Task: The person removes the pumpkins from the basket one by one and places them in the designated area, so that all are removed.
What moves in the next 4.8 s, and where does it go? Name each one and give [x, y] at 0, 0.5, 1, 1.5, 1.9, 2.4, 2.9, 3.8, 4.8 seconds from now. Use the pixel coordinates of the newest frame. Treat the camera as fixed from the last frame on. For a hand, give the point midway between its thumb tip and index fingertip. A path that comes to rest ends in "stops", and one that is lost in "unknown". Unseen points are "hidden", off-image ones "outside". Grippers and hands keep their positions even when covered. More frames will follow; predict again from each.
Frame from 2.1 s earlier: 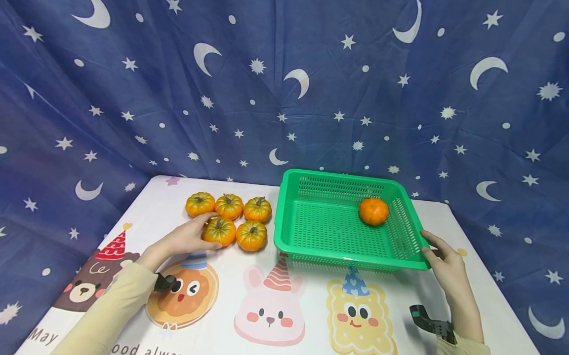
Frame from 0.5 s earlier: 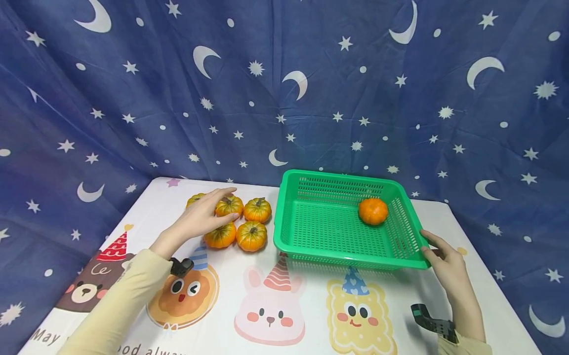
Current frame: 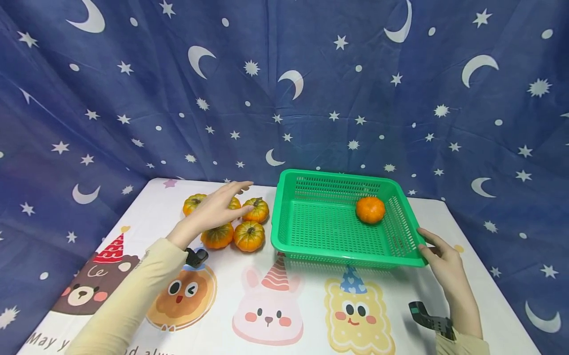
left hand: [253, 196] [268, 193] [286, 186] [312, 178] [334, 174] [352, 178] [363, 188] [373, 204] [378, 212]

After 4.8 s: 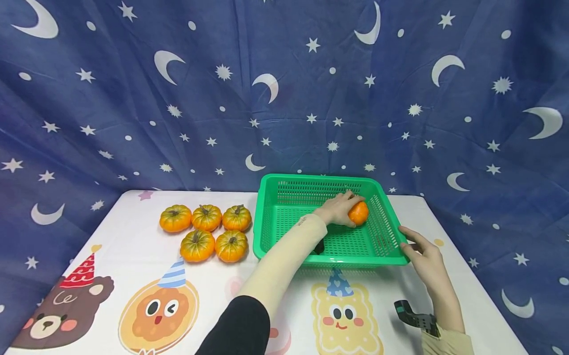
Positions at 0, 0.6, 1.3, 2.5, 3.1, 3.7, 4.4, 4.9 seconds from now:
small orange pumpkin: [356, 212] [356, 212] [358, 209] [354, 196] [357, 196] [347, 199] [331, 207] [311, 215]
left hand: [360, 212] [359, 213] [360, 209] [356, 198] [359, 197] [349, 200] [335, 207] [316, 215]

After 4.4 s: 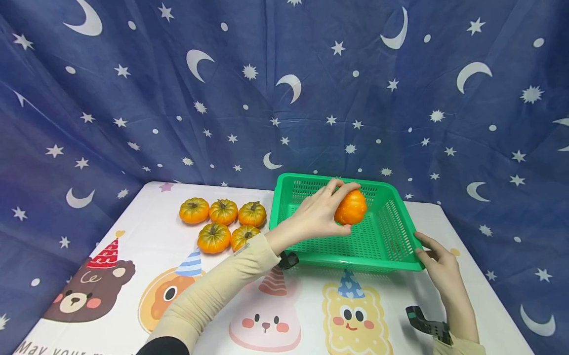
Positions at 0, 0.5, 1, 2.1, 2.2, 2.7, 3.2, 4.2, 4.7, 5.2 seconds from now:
small orange pumpkin: [350, 206] [330, 213] [310, 216] [272, 220] [270, 221] [257, 224] [242, 223] [197, 212] [180, 214] [177, 224]
left hand: [354, 207] [334, 214] [313, 217] [273, 219] [270, 220] [257, 224] [243, 221] [197, 211] [178, 215] [175, 223]

